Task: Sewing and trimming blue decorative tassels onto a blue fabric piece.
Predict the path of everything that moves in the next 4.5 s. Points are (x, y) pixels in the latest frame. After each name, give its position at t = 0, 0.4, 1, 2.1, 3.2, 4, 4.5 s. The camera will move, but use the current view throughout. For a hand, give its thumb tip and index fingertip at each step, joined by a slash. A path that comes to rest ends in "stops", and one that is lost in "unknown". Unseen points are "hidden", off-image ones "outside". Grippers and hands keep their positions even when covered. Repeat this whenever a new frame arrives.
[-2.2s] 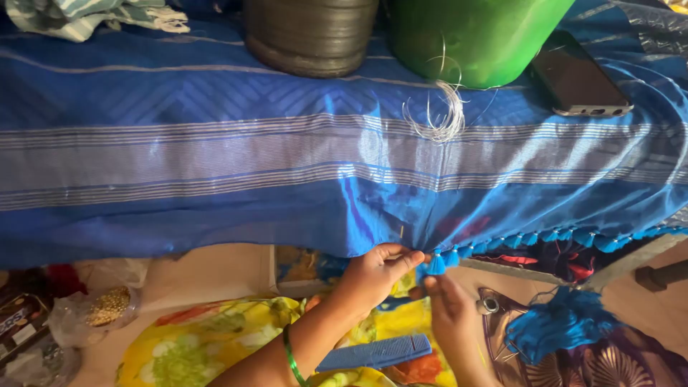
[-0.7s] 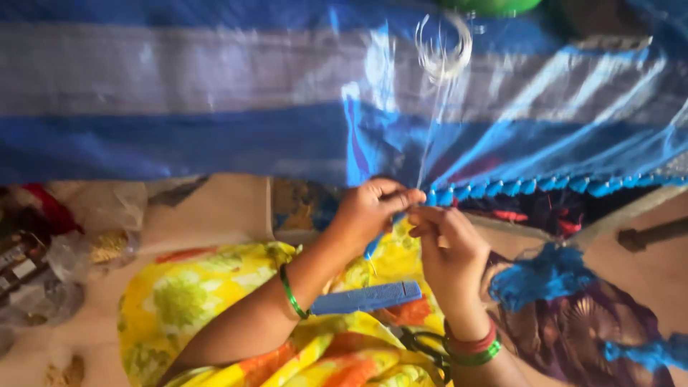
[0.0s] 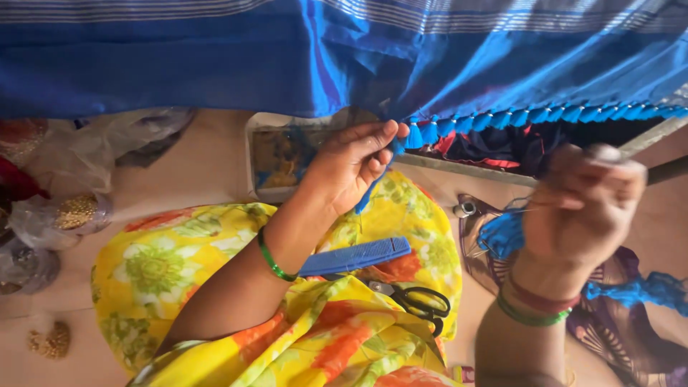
blue fabric with silver stripes and tassels: (355, 48) (351, 43) (347, 44) (354, 20) (371, 35) (360, 26) (363, 23)
length of blue tassel thread: (369, 191) (366, 193) (361, 192) (352, 189) (365, 160) (355, 135) (363, 129)
thin silver thread strand: (516, 206) (342, 170) (416, 188) (382, 110) (396, 126) (389, 120) (385, 116)
left hand: (387, 129)/(396, 128) (387, 134)/(394, 138) (388, 123)/(399, 124) (382, 122)/(389, 119) (383, 132)/(385, 125) (379, 128)/(377, 119) (387, 126)/(380, 122)
right hand: (581, 180)/(603, 182) (390, 190)/(379, 141) (418, 191)/(425, 172) (383, 99)/(374, 94) (423, 129)/(419, 119) (403, 126)/(386, 122) (385, 91)/(384, 77)

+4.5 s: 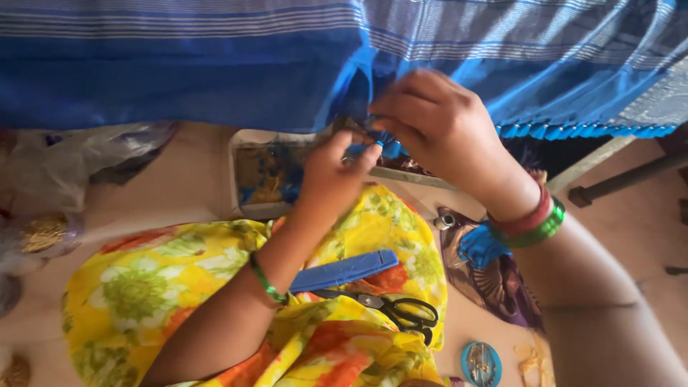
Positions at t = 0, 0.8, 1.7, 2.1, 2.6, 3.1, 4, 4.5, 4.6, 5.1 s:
blue fabric with silver stripes and tassels: (355, 56) (355, 56) (367, 63) (373, 63) (374, 65) (379, 59) (374, 62) (385, 62) stops
length of blue tassel thread: (355, 153) (358, 152) (370, 152) (375, 168) (360, 172) (359, 167) hidden hidden hidden (376, 156)
thin silver thread strand: (377, 142) (376, 143) (391, 135) (383, 138) hidden hidden hidden (391, 149) stops
left hand: (378, 151)/(370, 146) (371, 149)/(363, 146) (384, 158)/(370, 138) (376, 144)/(372, 141) (389, 158)/(382, 158) (387, 154)/(384, 150) (388, 156)/(388, 156) (382, 165)/(381, 162) (382, 175)/(386, 171) (386, 174)/(383, 165)
right hand: (379, 121)/(379, 108) (369, 129)/(370, 127) (399, 138)/(395, 138) (395, 144)/(394, 142) (393, 145)/(397, 141) (410, 149)/(402, 141) (398, 160)/(400, 143) (405, 143)/(410, 137) (410, 122)/(412, 120) (395, 160)/(400, 155)

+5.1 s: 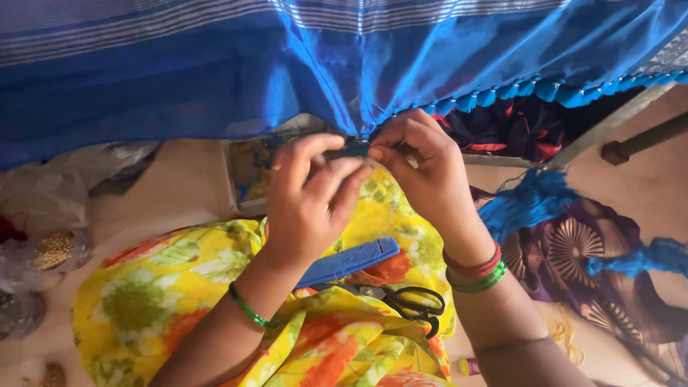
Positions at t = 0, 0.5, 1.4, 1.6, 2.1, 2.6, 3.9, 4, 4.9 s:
blue fabric with silver stripes and tassels: (349, 54) (340, 63) (339, 50) (337, 50) (324, 48) (334, 47) (346, 48) stops
length of blue tassel thread: (349, 153) (349, 153) (340, 160) (338, 161) (340, 177) (335, 181) (335, 181) (335, 181) (339, 175)
thin silver thread strand: (364, 146) (362, 149) hidden hidden hidden hidden (361, 133) (360, 133) (356, 134)
left hand: (362, 170)/(357, 162) (347, 160)/(343, 151) (373, 150)/(372, 148) (375, 152)/(371, 141) (351, 144)/(351, 143) (366, 143)/(364, 140) (345, 127)/(332, 133) stops
right hand: (375, 153)/(379, 148) (385, 158)/(383, 150) (385, 159)/(382, 152) (394, 146)/(388, 141) (369, 144)/(353, 134) (378, 164)/(380, 132) (411, 129)/(417, 115) (401, 138)/(404, 140) (380, 153)/(389, 127)

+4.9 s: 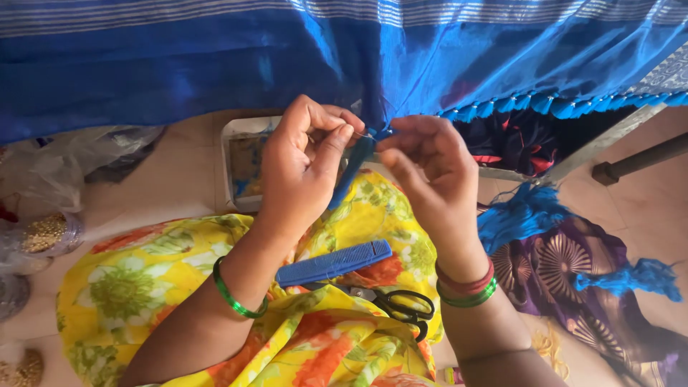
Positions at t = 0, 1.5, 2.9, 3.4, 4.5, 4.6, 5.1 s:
blue fabric with silver stripes and tassels: (355, 49) (324, 77) (335, 72) (351, 71) (334, 81) (337, 80) (354, 97)
black-handled scissors: (384, 298) (384, 298) (456, 229) (495, 205) (441, 178) (444, 177) (451, 254)
length of blue tassel thread: (350, 172) (359, 157) (343, 196) (363, 161) (359, 174) (361, 174) (324, 209)
left hand: (349, 126)/(337, 129) (365, 165)/(361, 168) (344, 153)/(343, 155) (369, 143)/(374, 140) (362, 157)/(370, 159) (364, 156)/(371, 158) (331, 211)/(334, 217)
right hand: (386, 154)/(396, 129) (380, 265)/(380, 259) (463, 274)/(468, 263) (499, 250)/(515, 220) (469, 227)/(482, 188) (466, 224)/(482, 188) (475, 286)/(468, 257)

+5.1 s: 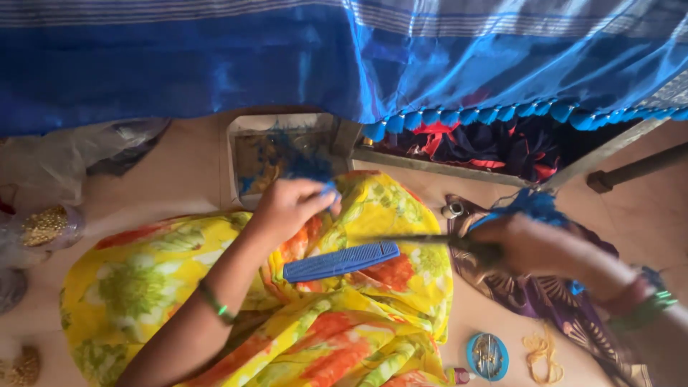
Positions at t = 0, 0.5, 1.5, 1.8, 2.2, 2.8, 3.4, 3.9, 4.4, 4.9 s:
blue fabric with silver stripes and tassels: (355, 48) (355, 48) (340, 94) (357, 73) (413, 95) (387, 107) (396, 102) (366, 95) (383, 93) (382, 93)
black-handled scissors: (451, 241) (392, 292) (392, 292) (392, 292) (394, 295) (447, 297) (510, 216) (496, 233) (487, 211) (488, 217)
length of blue tassel thread: (326, 191) (299, 236) (476, 168) (458, 224) (435, 235) stops
left hand: (332, 198)/(335, 205) (308, 277)/(316, 279) (410, 135)/(415, 95) (376, 112)/(380, 103) (425, 135)/(424, 119) (410, 148)/(408, 119) (404, 151)/(403, 131) (373, 132)/(370, 135) (393, 143)/(393, 135) (387, 141)/(386, 138)
right hand: (475, 275)/(467, 247) (359, 206)/(353, 201) (531, 185)/(526, 174) (410, 232)/(405, 227) (401, 314)/(401, 293) (464, 333)/(450, 298) (526, 272)/(538, 238) (525, 284)/(519, 256) (508, 262)/(498, 229) (505, 270)/(501, 236)

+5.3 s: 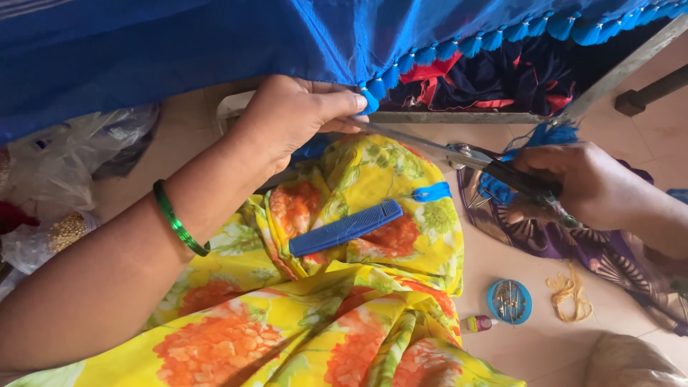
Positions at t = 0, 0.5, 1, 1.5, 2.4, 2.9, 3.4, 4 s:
blue fabric with silver stripes and tassels: (333, 37) (334, 35) (342, 21) (334, 20) (329, 22) (321, 23) (295, 26) (298, 33)
black-handled scissors: (484, 163) (479, 171) (401, 273) (403, 255) stops
length of blue tassel thread: (432, 192) (432, 192) (432, 192) (444, 191) (346, 119) (342, 112) (323, 114) (296, 98)
left hand: (359, 99)/(362, 102) (358, 99)/(362, 101) (335, 54)/(351, 57) (370, 77)/(369, 59) (348, 95)/(351, 85) (353, 103)/(347, 69) (355, 99)/(363, 108) (356, 96)/(372, 113)
right hand: (508, 217)/(504, 174) (500, 222)/(505, 178) (431, 284)/(414, 274) (407, 216)/(391, 204) (371, 117)/(367, 112) (371, 119)/(373, 112) (372, 109)/(380, 80) (368, 95)/(371, 82)

